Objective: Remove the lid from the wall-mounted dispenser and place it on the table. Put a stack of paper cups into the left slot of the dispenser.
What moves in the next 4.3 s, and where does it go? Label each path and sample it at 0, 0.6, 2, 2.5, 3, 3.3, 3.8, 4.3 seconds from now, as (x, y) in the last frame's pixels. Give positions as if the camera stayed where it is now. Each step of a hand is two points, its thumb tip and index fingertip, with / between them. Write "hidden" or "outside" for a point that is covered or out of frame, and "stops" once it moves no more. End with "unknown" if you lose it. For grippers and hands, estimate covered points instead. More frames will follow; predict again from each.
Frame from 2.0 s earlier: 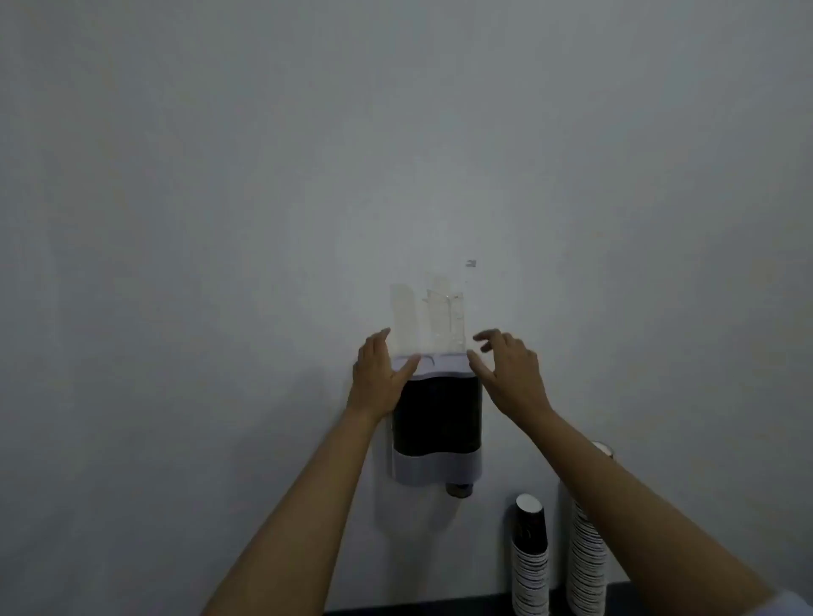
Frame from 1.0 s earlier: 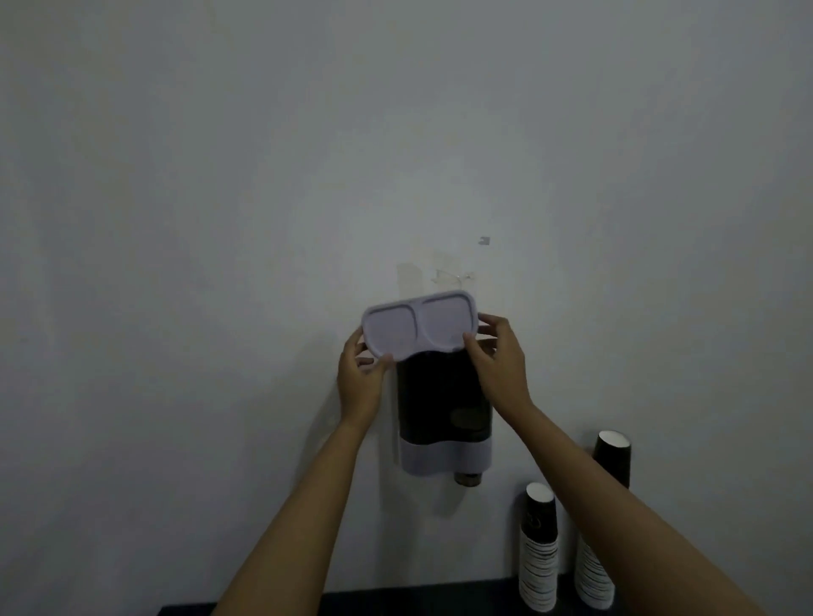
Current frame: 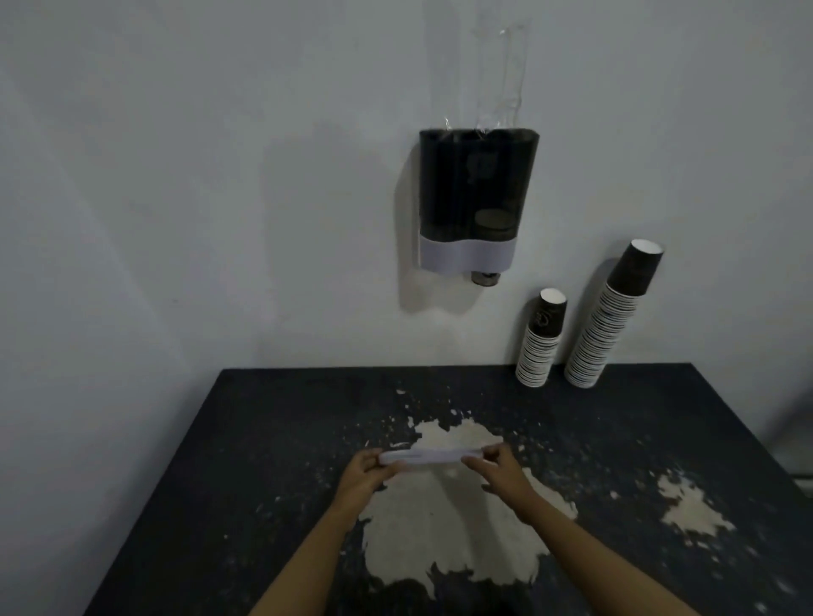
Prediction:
lavender dispenser lid: (431, 456) (436, 487) hidden hidden (434, 490) stops
stack of black paper cups: (592, 352) (592, 352) (622, 323) (628, 329) (561, 400) (511, 387) (321, 383) (262, 408)
stack of black paper cups: (626, 283) (626, 283) (634, 278) (622, 292) (477, 375) (427, 450) (323, 491) (287, 495)
left hand: (398, 468)/(387, 457) (404, 496)/(385, 473) (670, 258)/(640, 241) (647, 280)/(620, 259) (471, 351)/(451, 340) (402, 493)/(384, 471) (348, 523)/(313, 500) (301, 485)/(271, 445)
right hand: (464, 458)/(478, 455) (486, 491)/(489, 481) (612, 361)/(592, 379) unknown

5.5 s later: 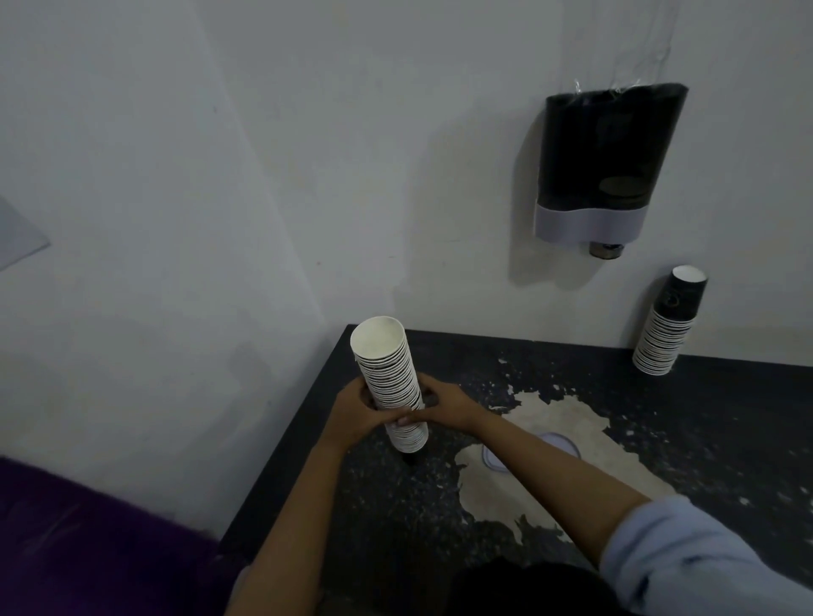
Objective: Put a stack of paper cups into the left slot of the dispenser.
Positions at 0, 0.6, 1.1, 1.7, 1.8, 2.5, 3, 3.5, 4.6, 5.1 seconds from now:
stack of black paper cups: (386, 363) (365, 313) (404, 268) (560, 149) (578, 115) outside (591, 38) (589, 66) (574, 149) (564, 181)
stack of black paper cups: (406, 434) (402, 422) (403, 418) hidden hidden hidden hidden hidden hidden hidden
left hand: (405, 413)/(387, 376) (388, 349)/(365, 319) (423, 295)/(401, 270) (577, 181)/(535, 120) (591, 147)/(554, 82) outside (578, 56)/(568, 23) (561, 39)/(567, 58) (548, 64)/(561, 93) (530, 73)/(547, 93)
right hand: (401, 422)/(403, 377) (404, 413)/(407, 370) (455, 282)/(443, 265) (563, 123)/(585, 102) (584, 80)/(607, 65) outside (578, 21)/(623, 0) (577, 53)/(617, 36) (565, 83)/(598, 73) (600, 47)/(603, 58)

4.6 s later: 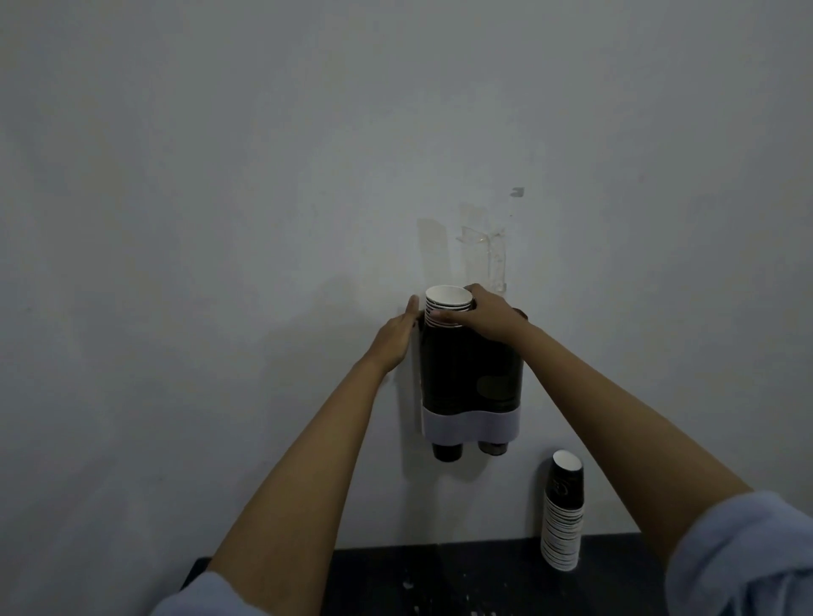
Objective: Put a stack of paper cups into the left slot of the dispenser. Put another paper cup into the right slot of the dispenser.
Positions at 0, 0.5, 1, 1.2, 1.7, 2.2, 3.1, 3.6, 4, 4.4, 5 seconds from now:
stack of black paper cups: (448, 356) (446, 385) stops
stack of black paper cups: hidden hidden hidden hidden hidden hidden outside (379, 472) (449, 291) (507, 206) (503, 279)
left hand: (416, 295)/(430, 311) (401, 300)/(418, 311) (403, 411)/(413, 420) (411, 422)/(424, 427) (413, 426)/(429, 435) (375, 460)/(392, 474) outside (321, 454)/(351, 449) (391, 274)/(420, 269) (472, 178)/(479, 179) (487, 246)/(493, 259)
right hand: (433, 312)/(457, 299) (456, 288)/(459, 291) (473, 458)/(474, 466) (450, 472)/(458, 441) (457, 469)/(464, 444) (423, 518)/(430, 502) outside (367, 476)/(388, 451) (441, 278)/(462, 273) (500, 190)/(525, 185) (497, 265)/(519, 267)

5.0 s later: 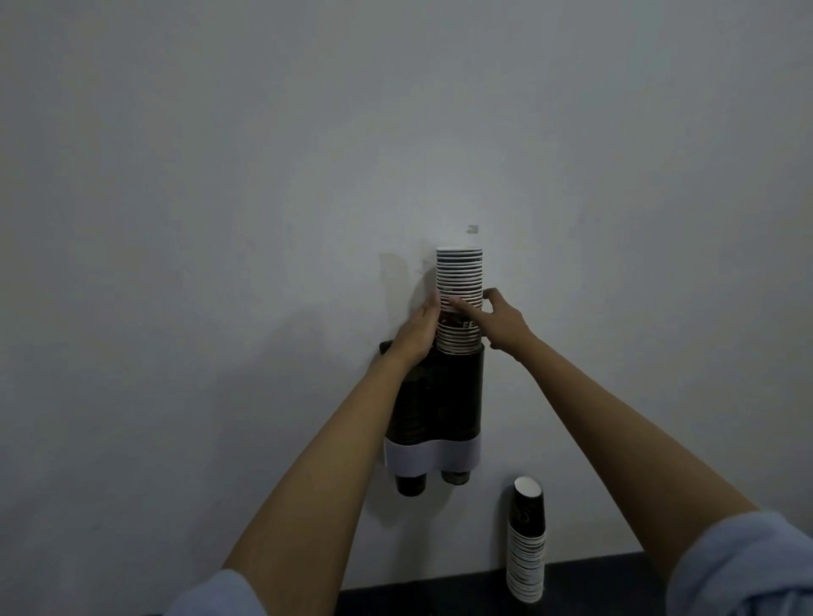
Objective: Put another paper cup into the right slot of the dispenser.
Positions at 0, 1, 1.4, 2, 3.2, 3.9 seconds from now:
stack of black paper cups: (460, 311) (457, 339) (458, 378) (457, 390) stops
left hand: (442, 281)/(451, 292) (444, 294)/(447, 320) (448, 304)/(455, 329) (445, 311)/(450, 343) (408, 469)/(439, 488) (419, 485)/(433, 493)
right hand: (454, 298)/(475, 299) (451, 334)/(473, 351) (453, 329)/(462, 334) (469, 317)/(465, 343) (465, 494)/(481, 474) (464, 511)/(472, 495)

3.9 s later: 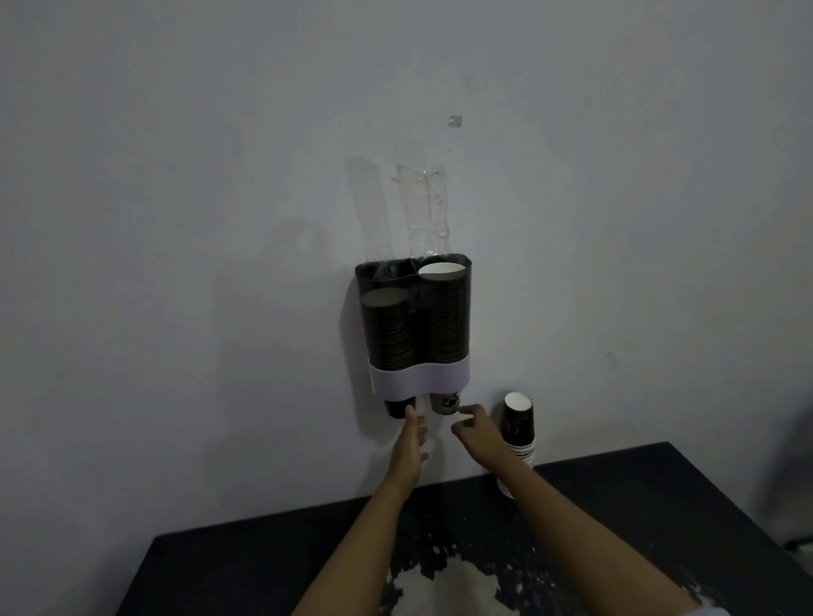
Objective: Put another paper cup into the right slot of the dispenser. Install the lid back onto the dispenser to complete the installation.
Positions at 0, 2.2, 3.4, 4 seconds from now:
lavender dispenser lid: hidden (420, 575) (409, 272) (412, 266)
left hand: (408, 408)/(423, 414) (374, 563)/(376, 572) (395, 292)/(350, 271) (395, 284)/(358, 266)
right hand: (454, 429)/(462, 413) (459, 558)/(465, 557) (449, 290)/(461, 271) (451, 271)/(457, 271)

